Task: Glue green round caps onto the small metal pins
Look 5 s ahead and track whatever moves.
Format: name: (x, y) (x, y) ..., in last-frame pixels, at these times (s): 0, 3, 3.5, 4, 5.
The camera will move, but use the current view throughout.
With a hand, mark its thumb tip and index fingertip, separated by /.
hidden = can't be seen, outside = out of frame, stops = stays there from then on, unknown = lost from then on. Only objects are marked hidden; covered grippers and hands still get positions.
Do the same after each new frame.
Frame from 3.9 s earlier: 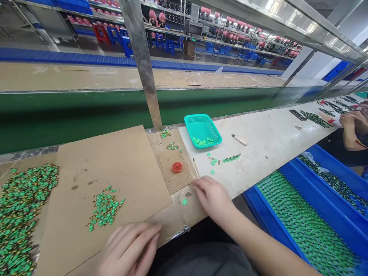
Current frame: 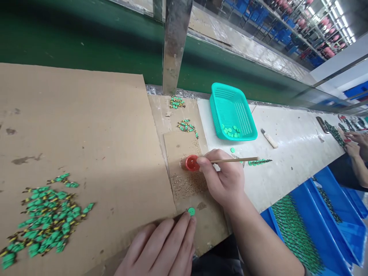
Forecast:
thin wooden glue brush: (225, 160) hidden hidden (257, 159) (217, 148)
green round cap: (191, 212) hidden hidden (192, 202) (190, 202)

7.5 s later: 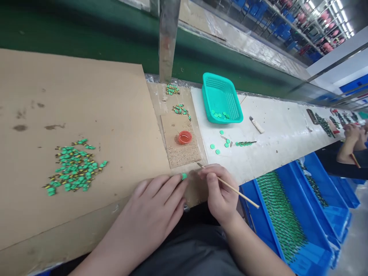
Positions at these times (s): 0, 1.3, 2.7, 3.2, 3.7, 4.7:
thin wooden glue brush: (228, 185) (219, 201) (222, 181) (230, 165) (225, 168) (205, 169)
small green and gold pin: hidden outside (187, 179) (186, 174) (188, 175) hidden
left hand: (180, 198)/(185, 182) outside (182, 185)/(182, 184) (183, 177)/(184, 176) (185, 178)/(186, 178) (188, 178)/(191, 178)
right hand: (208, 172)/(199, 175) (202, 189)/(193, 192) (222, 179)/(213, 161) (220, 171)/(230, 166) (218, 174)/(219, 176) (192, 178)/(190, 185)

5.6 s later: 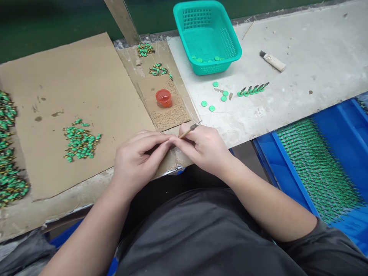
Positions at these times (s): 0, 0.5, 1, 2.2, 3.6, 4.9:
thin wooden glue brush: (186, 133) (179, 129) (186, 117) (178, 126) (213, 121) (170, 137)
left hand: (171, 141)/(176, 141) (169, 141)/(175, 142) (170, 140)/(175, 140) (168, 141)/(173, 143) (169, 150)/(174, 145) (169, 148)/(169, 152)
right hand: (168, 137)/(178, 148) (169, 134)/(175, 145) (171, 130)/(181, 144) (167, 133)/(168, 142) (187, 131)/(194, 141) (164, 141)/(166, 149)

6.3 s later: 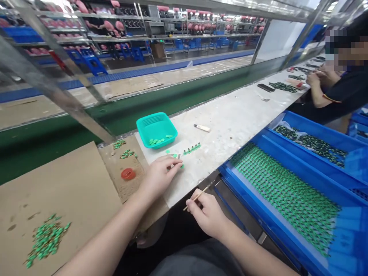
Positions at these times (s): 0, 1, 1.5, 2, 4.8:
thin wooden glue brush: (198, 195) (193, 193) (147, 208) (103, 194) (147, 199)
green round cap: (182, 166) (198, 153) stops
small green and gold pin: (182, 163) (199, 151) stops
right hand: (186, 201)/(190, 212) (181, 198)/(185, 208) (123, 224)/(140, 230) (79, 211)/(92, 226) (140, 205)/(130, 208)

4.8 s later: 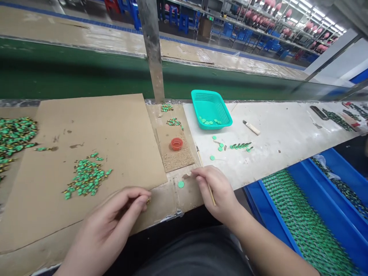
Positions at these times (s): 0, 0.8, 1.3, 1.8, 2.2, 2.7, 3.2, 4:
thin wooden glue brush: (206, 176) (191, 171) (192, 177) (220, 163) (217, 152) (200, 148) (198, 147) (208, 166)
left hand: (141, 198)/(143, 198) (137, 207)/(138, 204) (134, 208)/(138, 205) unknown
right hand: (196, 180)/(186, 178) (185, 175)/(179, 179) (191, 184)/(179, 183) (209, 159)/(207, 162) (207, 149)/(201, 151) (178, 149)/(182, 158) (177, 149)/(180, 159) (188, 165)/(189, 173)

